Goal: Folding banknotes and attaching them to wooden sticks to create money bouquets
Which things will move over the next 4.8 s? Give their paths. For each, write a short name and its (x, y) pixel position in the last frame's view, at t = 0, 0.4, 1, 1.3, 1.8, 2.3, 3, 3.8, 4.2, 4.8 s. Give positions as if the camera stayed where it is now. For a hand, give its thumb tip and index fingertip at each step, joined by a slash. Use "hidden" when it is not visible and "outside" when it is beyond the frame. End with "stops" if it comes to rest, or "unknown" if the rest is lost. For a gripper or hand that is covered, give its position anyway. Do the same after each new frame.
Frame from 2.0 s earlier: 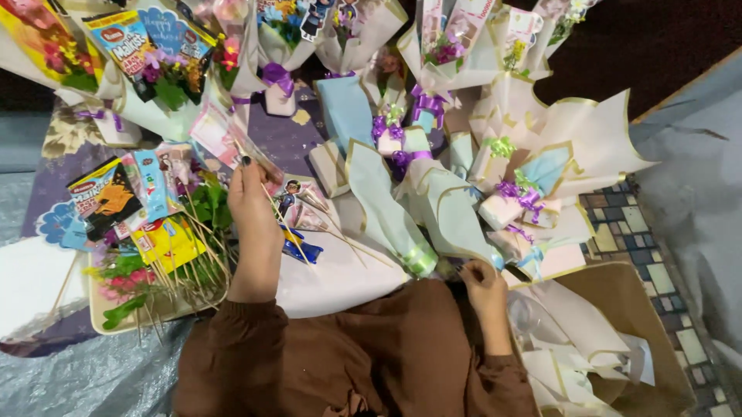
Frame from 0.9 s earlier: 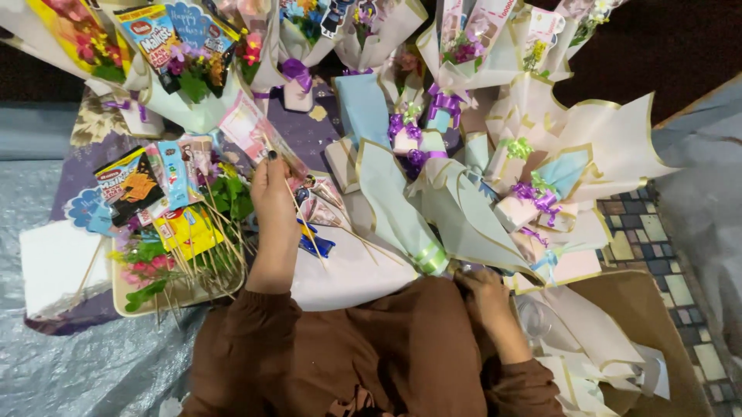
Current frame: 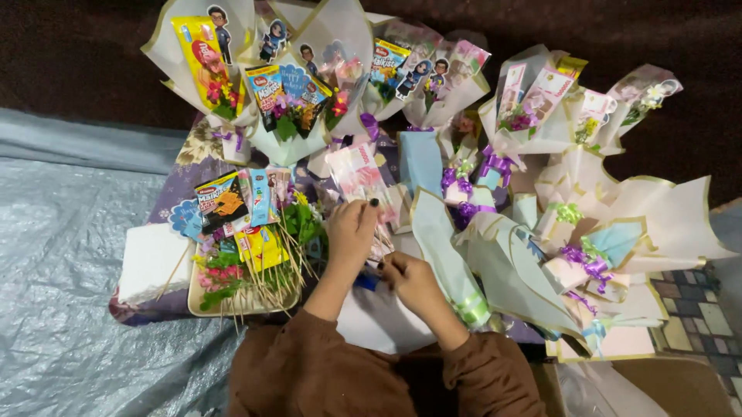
pink banknote in clear plastic sleeve: (361, 183) (348, 184) (398, 204) (414, 204) (410, 207) (411, 207) (400, 218) (409, 248) (421, 236) (410, 230)
thin wooden stick: (380, 246) (396, 251) (418, 278) stops
left hand: (376, 205)/(374, 216) (358, 220)/(364, 210) (394, 238)/(378, 204) (409, 243)/(399, 241) (405, 245)/(404, 249) (403, 241)/(398, 249) (393, 227)/(388, 219) (398, 251)/(392, 253) (408, 248)/(402, 240) (386, 228)/(389, 242)
right hand: (384, 269)/(380, 274) (411, 296)/(415, 289) (407, 239)/(406, 239) (420, 234)/(419, 236) (419, 231)/(418, 235) (419, 233)/(418, 237) (418, 240)/(417, 243) (409, 244)/(417, 244) (430, 228)/(437, 223) (436, 224)/(434, 225)

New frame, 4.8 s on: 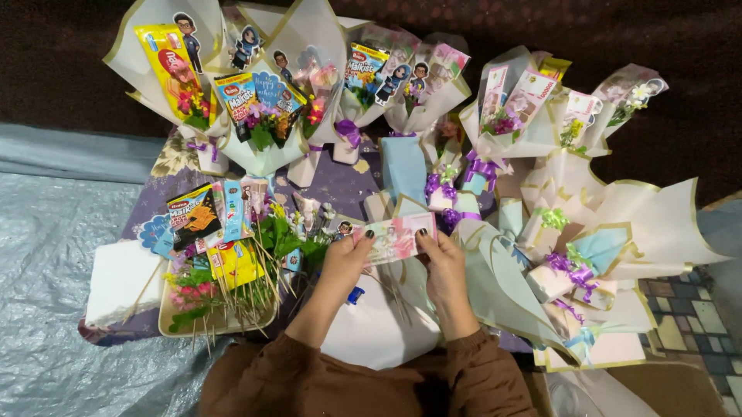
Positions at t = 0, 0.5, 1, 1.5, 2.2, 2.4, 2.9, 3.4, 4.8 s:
pink banknote in clear plastic sleeve: (395, 239) (397, 234) (376, 235) (387, 242) (392, 247) (388, 236) (394, 228) (392, 234) (378, 225)
left hand: (371, 237)/(376, 250) (389, 253)/(376, 236) (382, 246)/(380, 237) (378, 257)/(383, 240) (366, 249)/(374, 245) (368, 238)/(365, 228) (393, 232)/(381, 217) (388, 233)/(380, 232) (374, 244)/(374, 229)
right hand: (421, 231)/(420, 233) (412, 241)/(417, 233) (399, 250)/(385, 231) (408, 249)/(419, 219) (441, 225)/(435, 221) (419, 238)/(422, 227) (414, 245)/(418, 248) (395, 251)/(399, 246) (395, 244)/(376, 235)

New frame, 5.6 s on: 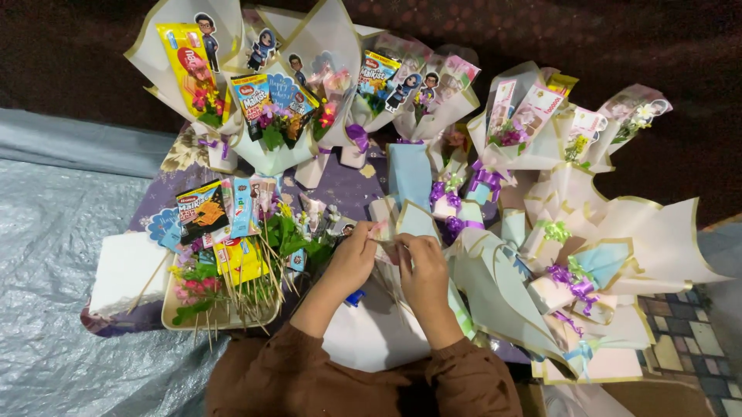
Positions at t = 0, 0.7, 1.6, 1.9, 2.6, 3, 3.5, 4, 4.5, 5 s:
pink banknote in clear plastic sleeve: (386, 237) (395, 251) (394, 237) (398, 244) (402, 236) (409, 248) (431, 231) (417, 236) (401, 232) (400, 234)
left hand: (373, 241)/(383, 228) (387, 249)/(389, 239) (390, 246)/(396, 228) (389, 237)/(388, 225) (405, 247)/(401, 237) (403, 254)/(400, 257) (425, 257)/(408, 240) (403, 237)/(407, 238) (401, 231)/(409, 242) (406, 244)/(412, 247)
right hand: (401, 247)/(396, 239) (397, 255)/(399, 239) (411, 247)/(407, 238) (416, 241)/(413, 231) (420, 247)/(422, 248) (417, 243)/(420, 239) (448, 234)/(450, 237) (412, 236)/(431, 222) (415, 239)/(414, 221) (419, 236)/(416, 220)

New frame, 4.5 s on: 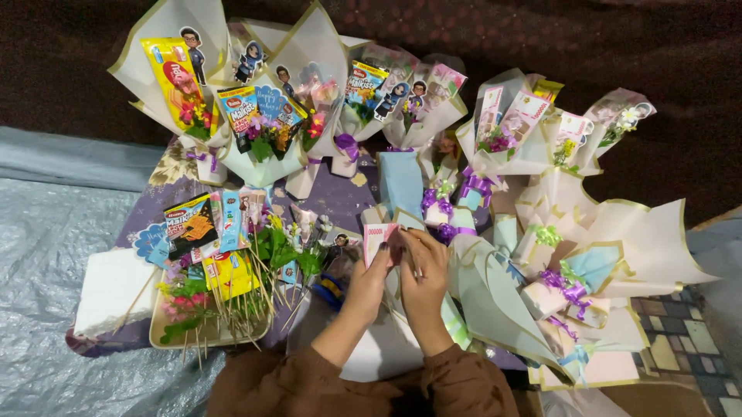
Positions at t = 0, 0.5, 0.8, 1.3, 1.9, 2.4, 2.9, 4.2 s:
pink banknote in clear plastic sleeve: (388, 242) (388, 245) (382, 243) (386, 245) (394, 257) (393, 257) (394, 265) (387, 271)
left hand: (389, 241)/(398, 251) (395, 254)/(401, 256) (388, 257)/(395, 251) (383, 261)/(396, 235) (392, 283)/(398, 251) (400, 284)/(392, 263) (397, 291)/(389, 279) (395, 304)/(372, 291)
right hand: (403, 249)/(400, 231) (406, 246)/(402, 230) (394, 248)/(386, 236) (400, 252)/(391, 241) (409, 254)/(404, 246) (398, 264)/(402, 249) (408, 263)/(405, 255) (403, 261)/(402, 260)

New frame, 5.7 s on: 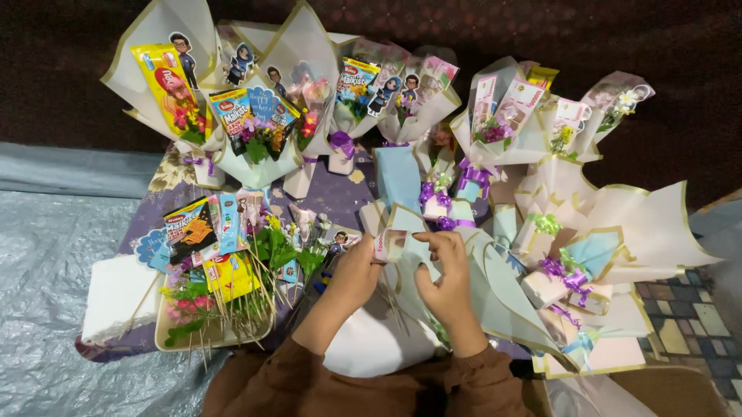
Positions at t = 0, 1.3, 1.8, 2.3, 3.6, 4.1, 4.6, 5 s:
pink banknote in clear plastic sleeve: (391, 247) (390, 256) (392, 278) (402, 254) (387, 269) (384, 268) (382, 263) (380, 259)
left hand: (380, 262)/(376, 252) (406, 281)/(379, 273) (387, 298)/(380, 288) (389, 266)/(387, 234) (371, 241)/(377, 249) (368, 240)/(375, 246) (363, 237)/(373, 243) (356, 235)/(366, 238)
right hand: (421, 266)/(414, 234) (406, 254)/(407, 252) (404, 275)/(398, 256) (414, 258)/(413, 249) (395, 256)/(397, 258) stops

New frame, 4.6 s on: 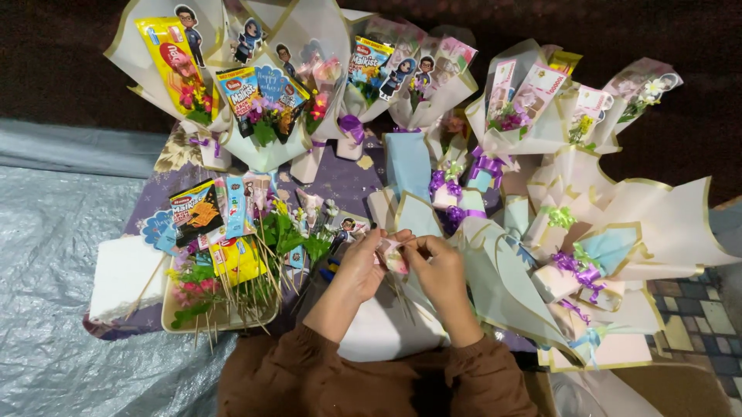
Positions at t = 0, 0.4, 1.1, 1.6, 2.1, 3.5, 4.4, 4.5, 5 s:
left hand: (373, 227)/(383, 233) (365, 224)/(376, 229) (357, 223)/(368, 227) (360, 225)/(370, 229) (362, 228)/(372, 233) (370, 228)/(379, 234) (390, 240)/(395, 228) (386, 235)/(394, 227) (368, 230)/(378, 236)
right hand: (409, 252)/(408, 252) (410, 249)/(407, 246) (382, 266)/(386, 248) (379, 262)/(383, 265) (375, 261)/(380, 269) (405, 243)/(403, 246) (412, 252)/(408, 252) (410, 252)/(406, 251) (407, 246)/(408, 246)

